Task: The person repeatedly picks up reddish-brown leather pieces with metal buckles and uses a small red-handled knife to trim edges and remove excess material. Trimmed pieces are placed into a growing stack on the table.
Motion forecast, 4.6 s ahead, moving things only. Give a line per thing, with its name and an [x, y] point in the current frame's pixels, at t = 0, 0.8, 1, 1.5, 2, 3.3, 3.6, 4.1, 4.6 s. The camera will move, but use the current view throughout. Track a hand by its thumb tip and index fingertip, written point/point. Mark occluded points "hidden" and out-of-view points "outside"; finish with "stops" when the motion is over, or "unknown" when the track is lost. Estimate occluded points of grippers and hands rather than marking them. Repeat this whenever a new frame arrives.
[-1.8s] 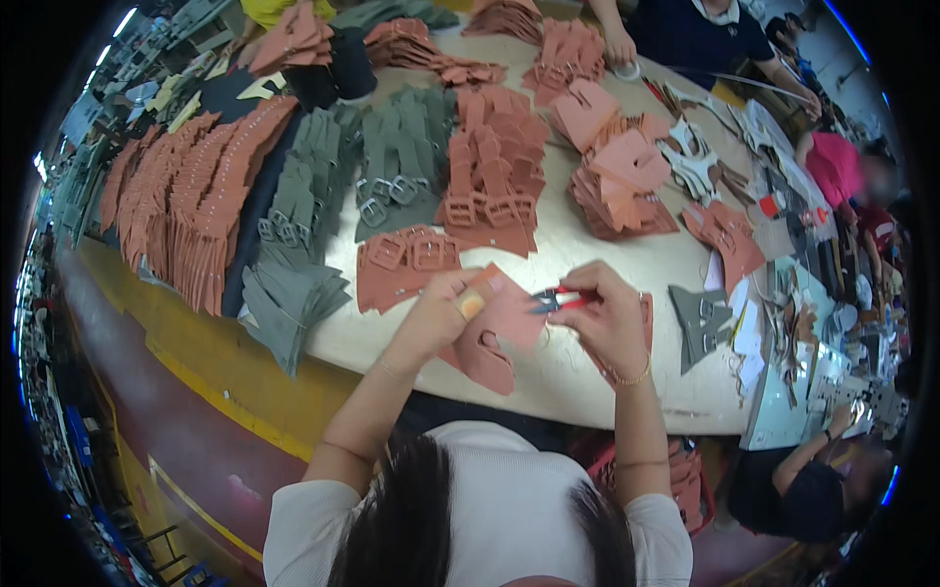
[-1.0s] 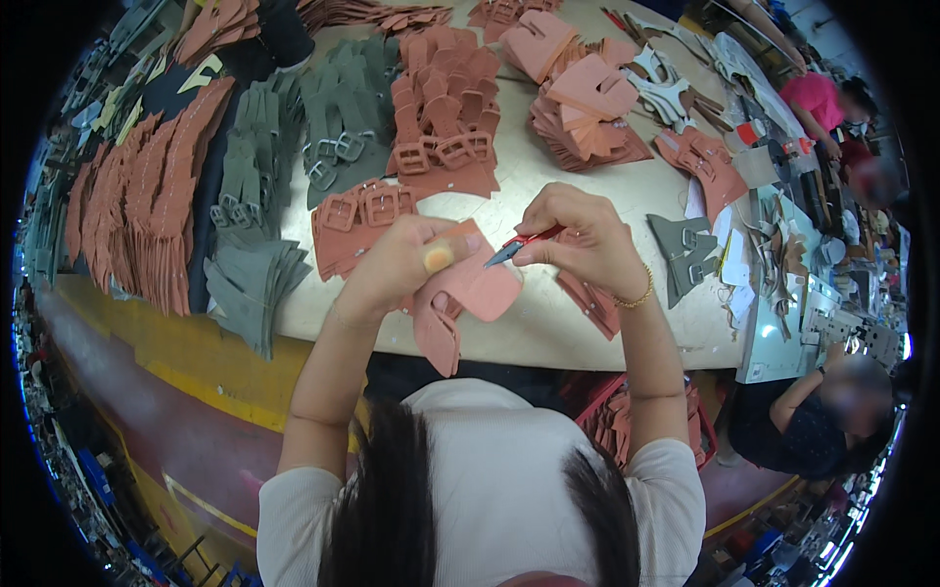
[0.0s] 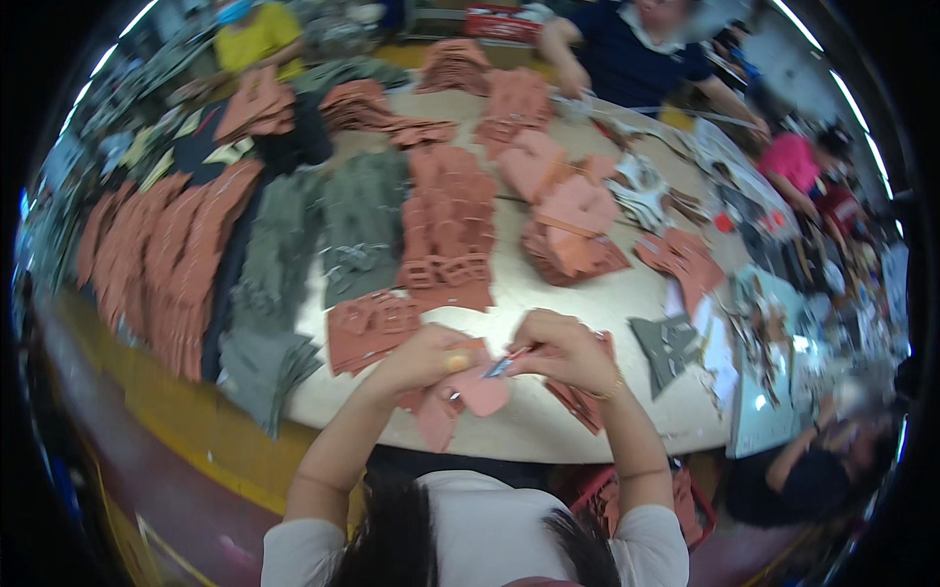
red-handled thread snips: [507, 361] [537, 350] [544, 341] [536, 334] [549, 322] [533, 333] [498, 342] [486, 335] [488, 335]
reddish-brown leather piece with buckles: [461, 389] [467, 381] [467, 380] [477, 382] [497, 375] [430, 327] [435, 325] [442, 333] [444, 336]
left hand: [486, 356]/[482, 368] [483, 335]/[490, 340] [493, 357]/[495, 354] [493, 376]/[501, 367] [507, 390]/[516, 380] [434, 330]/[446, 308] [429, 325]/[446, 307] [435, 328]/[460, 320] [444, 336]/[461, 324]
right hand: [511, 375]/[519, 352] [504, 362]/[508, 350] [505, 350]/[511, 347] [500, 340]/[514, 337] [523, 318]/[527, 323] [524, 344]/[532, 321] [485, 354]/[500, 325] [476, 346]/[491, 323] [482, 343]/[492, 326]

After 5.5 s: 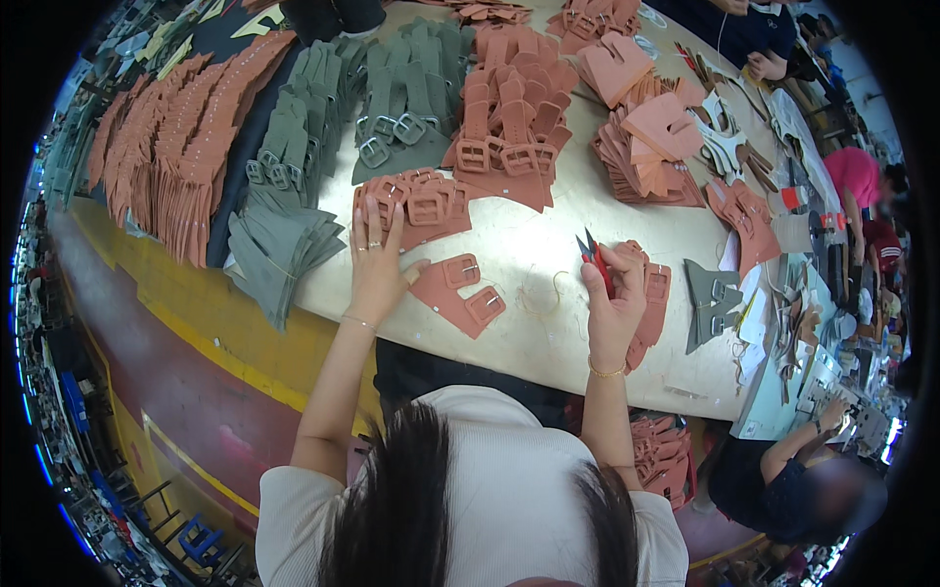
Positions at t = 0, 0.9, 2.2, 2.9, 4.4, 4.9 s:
red-handled thread snips: [596, 261] [512, 298] [543, 293] [581, 293] [607, 264] [612, 265]
reddish-brown leather piece with buckles: [419, 213] [394, 216] stops
reddish-brown leather piece with buckles: [457, 295] [490, 304] [545, 316] [565, 310] [498, 289] [474, 268]
left hand: [416, 257]/[398, 208] [481, 292]/[474, 286] [513, 290]/[512, 273] [501, 268]/[513, 261] [532, 292]/[544, 244] [527, 270]/[534, 240]
right hand: [584, 266]/[601, 250] [507, 306]/[520, 284] [536, 302]/[553, 274] [549, 295]/[575, 277] [572, 260]/[574, 239] [629, 259]/[614, 231]

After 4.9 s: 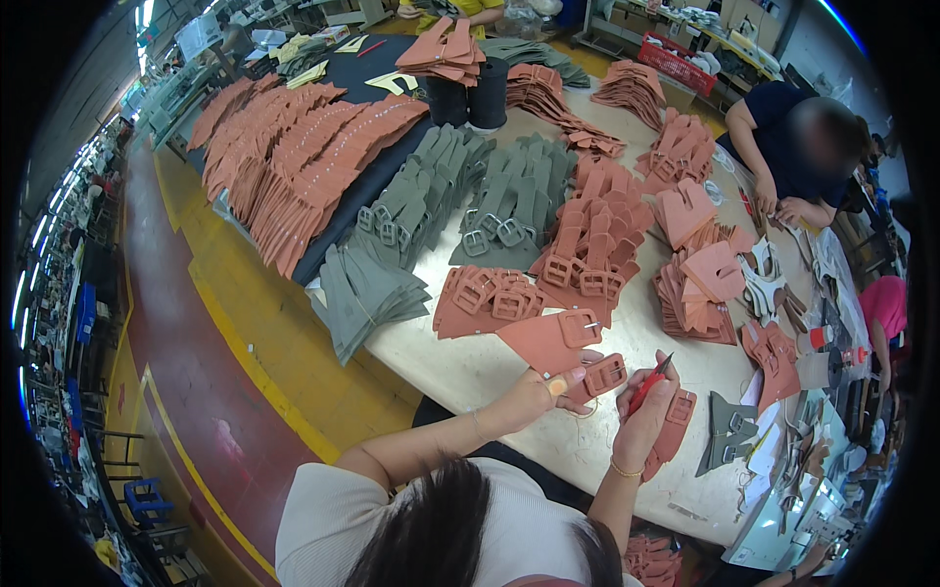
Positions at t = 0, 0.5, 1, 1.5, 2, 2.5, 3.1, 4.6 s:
red-handled thread snips: [649, 382] [621, 381] [608, 370] [610, 370] [609, 370] [611, 374] [609, 396] [646, 362]
reddish-brown leather piece with buckles: [561, 352] [541, 334] [535, 330] [540, 332] [542, 338] [545, 342] [546, 346] [599, 363]
left hand: [582, 371]/[592, 350] [579, 366]/[577, 330] [575, 360]/[576, 322] [580, 362]/[581, 325] [587, 365]/[590, 333] [587, 370]/[593, 338] [568, 361]/[577, 330] [556, 320]/[562, 274]
right hand: [664, 377]/[656, 354] [619, 381]/[628, 356] [598, 376]/[617, 363] [599, 373]/[620, 361] [600, 373]/[620, 363] [601, 376]/[619, 368] [578, 381]/[601, 376] [609, 367]/[614, 344]

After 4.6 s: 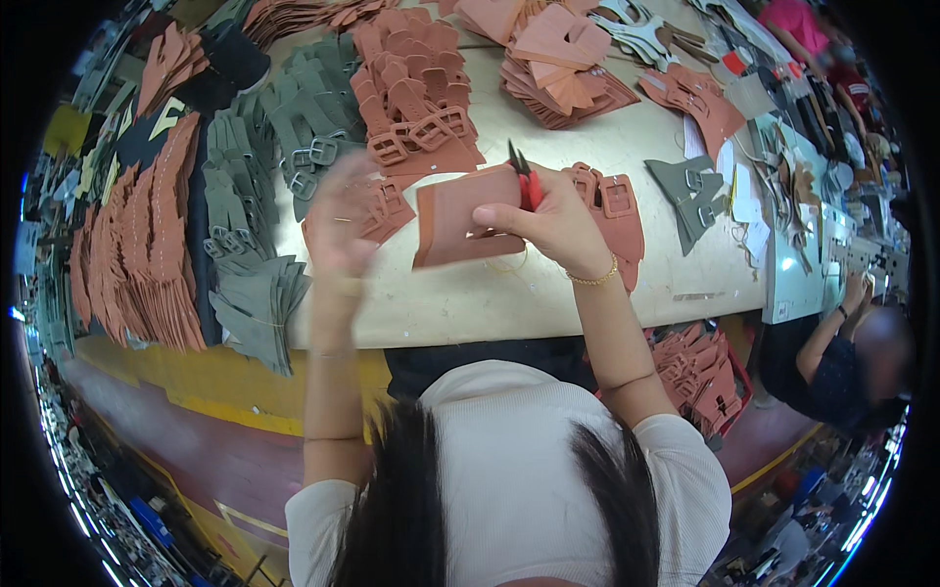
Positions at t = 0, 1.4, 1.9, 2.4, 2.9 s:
red-handled thread snips: [526, 181] [530, 225] [525, 221] stops
reddish-brown leather piece with buckles: [470, 217] [458, 281] stops
left hand: [361, 221]/[349, 164] [458, 244]/[465, 268] [453, 242]/[457, 266] [447, 238]/[450, 267] [445, 232]/[454, 257]
right hand: [480, 216]/[477, 185] [528, 246]/[529, 215] [521, 240]/[525, 211] [515, 243]/[521, 217] [519, 242]/[519, 216]

